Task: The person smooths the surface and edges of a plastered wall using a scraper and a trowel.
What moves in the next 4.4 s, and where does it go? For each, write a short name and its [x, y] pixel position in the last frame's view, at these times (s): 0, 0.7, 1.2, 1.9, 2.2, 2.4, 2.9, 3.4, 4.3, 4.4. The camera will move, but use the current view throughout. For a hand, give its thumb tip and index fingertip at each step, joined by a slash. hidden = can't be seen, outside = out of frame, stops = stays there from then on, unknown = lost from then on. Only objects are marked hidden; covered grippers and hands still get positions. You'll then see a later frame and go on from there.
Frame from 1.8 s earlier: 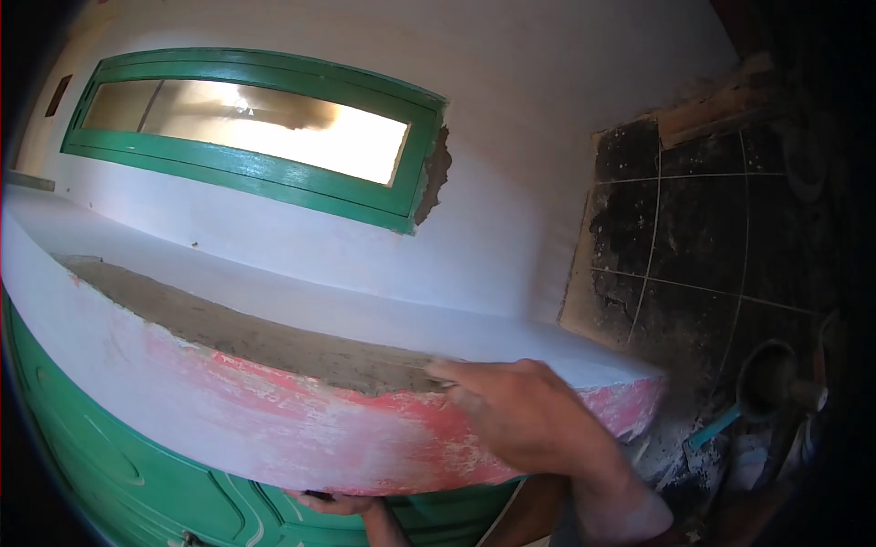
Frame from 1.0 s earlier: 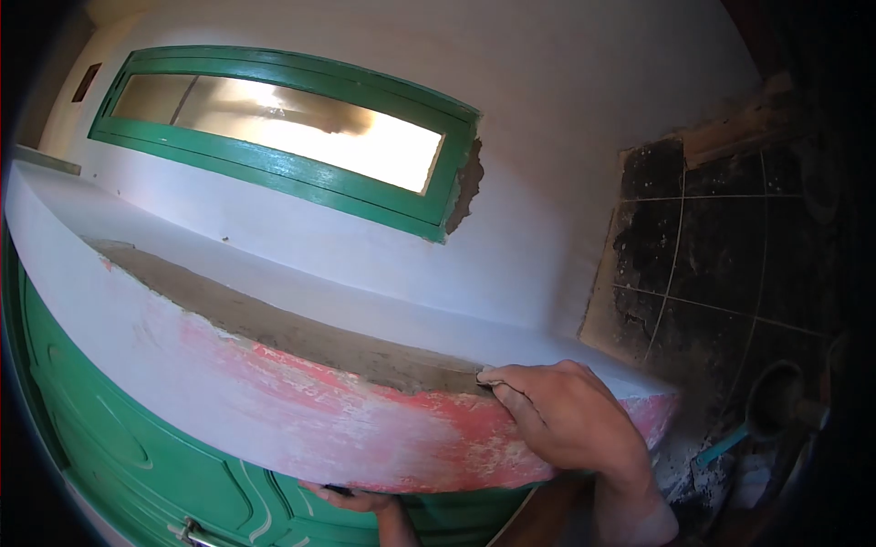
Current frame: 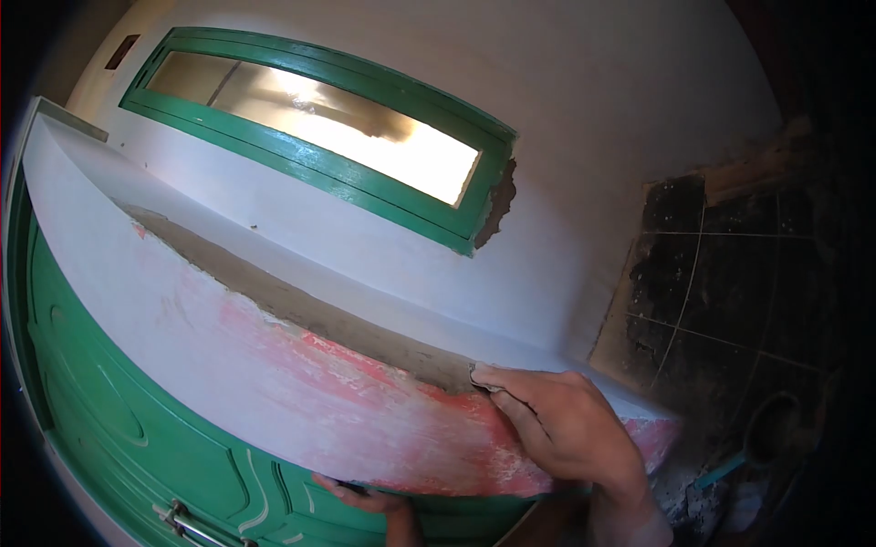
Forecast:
small grey folded sandpaper (flat scraper): [487, 384] [406, 359] [394, 359] [447, 368] [336, 329] [344, 348] [348, 362] [373, 376] [313, 349] [343, 369]
left hand: [361, 488]/[321, 462] [362, 483]/[317, 467] [365, 479]/[318, 471] [372, 479]/[320, 472] [350, 485]/[321, 460] [354, 482]/[327, 460] [375, 467]/[329, 480] [369, 477]/[327, 465] [367, 480]/[330, 464] [358, 480]/[327, 459]
right hand: [495, 403]/[483, 373] [421, 368]/[404, 348] [404, 369]/[386, 345] [456, 370]/[444, 359] [338, 335]/[336, 318] [352, 364]/[344, 338] [357, 376]/[345, 346] [373, 388]/[353, 354] [340, 363]/[309, 332] [359, 377]/[327, 348]

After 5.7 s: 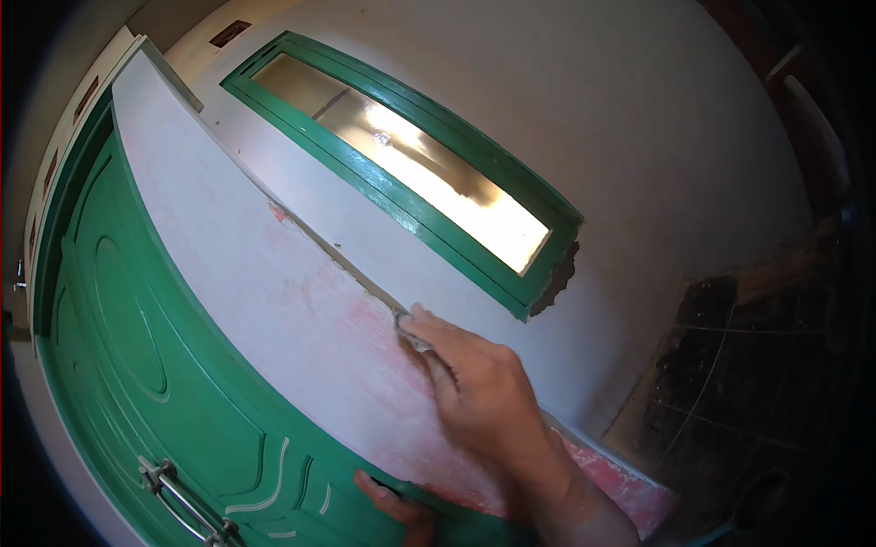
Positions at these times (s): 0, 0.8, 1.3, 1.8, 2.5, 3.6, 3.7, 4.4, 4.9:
small grey folded sandpaper (flat scraper): [412, 336] [459, 369] [468, 376] [482, 375] [446, 366] [458, 372] [473, 388] [482, 379] [486, 380]
left hand: [395, 486]/[360, 466] [409, 476]/[358, 467] [391, 489]/[361, 465] [391, 490]/[362, 464] [393, 489]/[357, 470] [439, 486]/[366, 481] [438, 484]/[364, 480] [439, 483]/[370, 475] [440, 485]/[372, 481]
right hand: [435, 352]/[414, 322] [481, 385]/[454, 353] [486, 386]/[458, 356] [498, 385]/[467, 354] [466, 376]/[443, 347] [486, 388]/[463, 364] [496, 398]/[472, 374] [492, 387]/[472, 357] [485, 383]/[468, 358]

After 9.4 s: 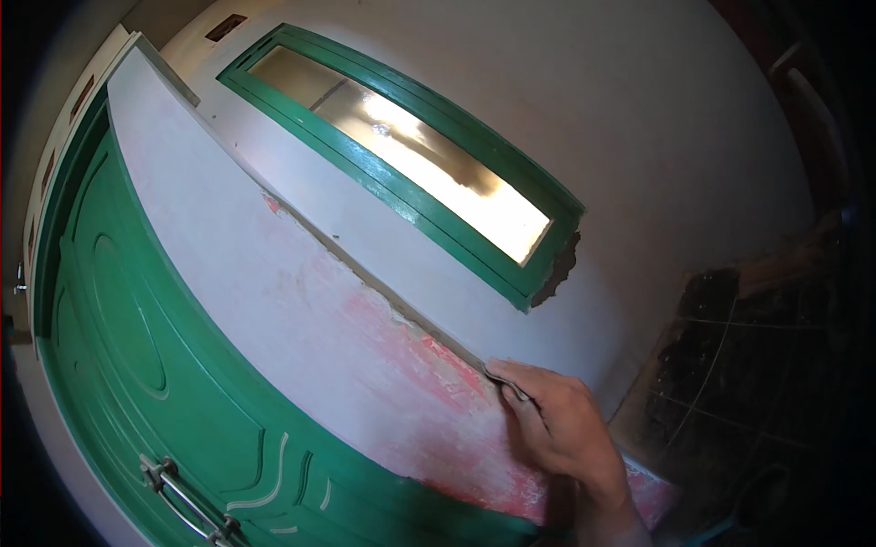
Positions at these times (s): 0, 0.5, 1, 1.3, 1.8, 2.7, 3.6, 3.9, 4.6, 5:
small grey folded sandpaper (flat scraper): hidden hidden hidden [551, 418] [568, 400] [497, 379] [445, 345] [455, 351] [492, 330] [475, 359]

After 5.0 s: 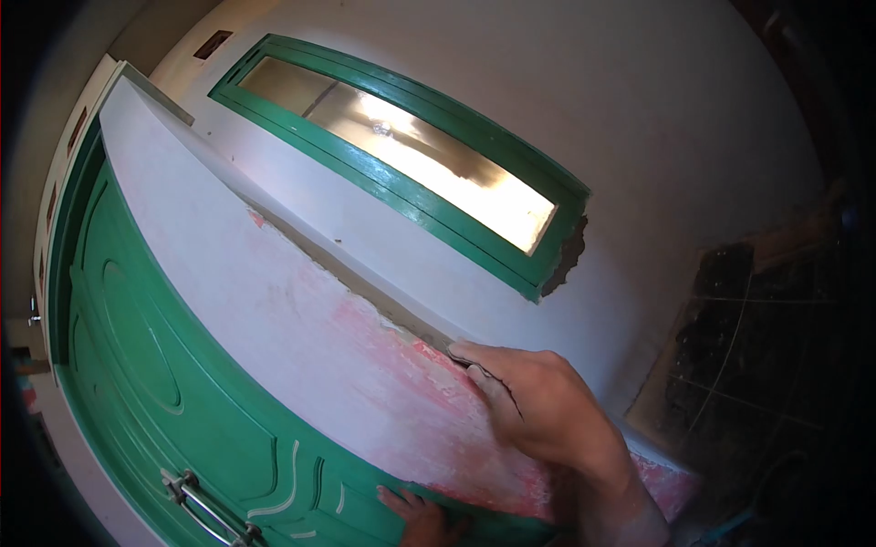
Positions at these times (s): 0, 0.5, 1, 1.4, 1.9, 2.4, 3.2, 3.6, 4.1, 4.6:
small grey folded sandpaper (flat scraper): [467, 362] [438, 343] [464, 361] [423, 335] [420, 339] [460, 355] [456, 334] [439, 364] [407, 392] [413, 389]
left hand: [467, 518]/[433, 480] [469, 518]/[435, 477] [444, 494]/[402, 480] [442, 491]/[411, 478] [465, 514]/[440, 495] [470, 508]/[446, 494] [480, 518]/[460, 504] stops
right hand: [467, 373]/[455, 346] [451, 360]/[436, 332] [474, 369]/[456, 343] [435, 351]/[425, 324] [431, 354]/[417, 325] [459, 359]/[443, 340] [455, 349]/[447, 317] [446, 397]/[429, 359] [422, 396]/[404, 376] [424, 395]/[403, 376]

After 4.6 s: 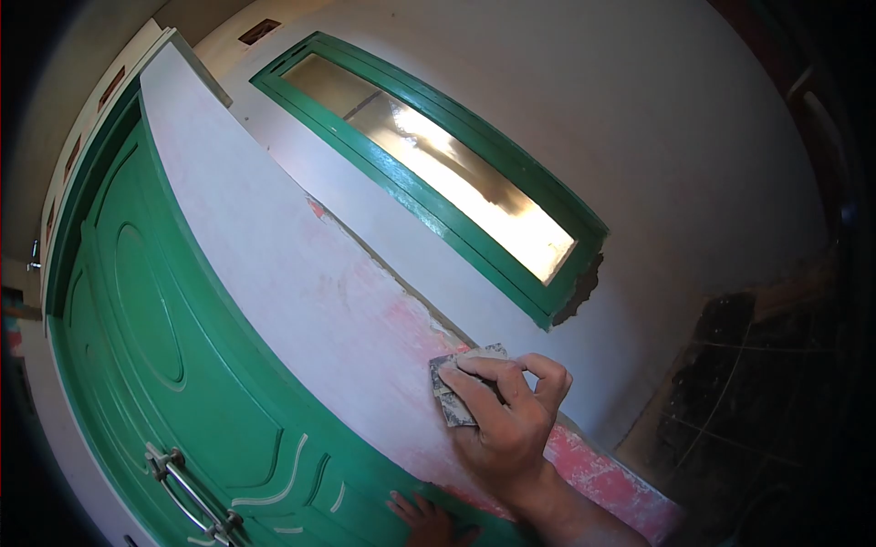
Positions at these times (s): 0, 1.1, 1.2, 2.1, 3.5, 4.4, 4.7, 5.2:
small grey folded sandpaper (flat scraper): [457, 388] [439, 383] [445, 386] [456, 382] [439, 370] [432, 365] [425, 362] [436, 366]
right hand: [465, 396]/[452, 374] [456, 389]/[442, 372] [460, 391]/[446, 375] [462, 392]/[458, 370] [450, 376]/[444, 360] [448, 371]/[439, 355] [438, 374]/[434, 351] [448, 373]/[441, 357]

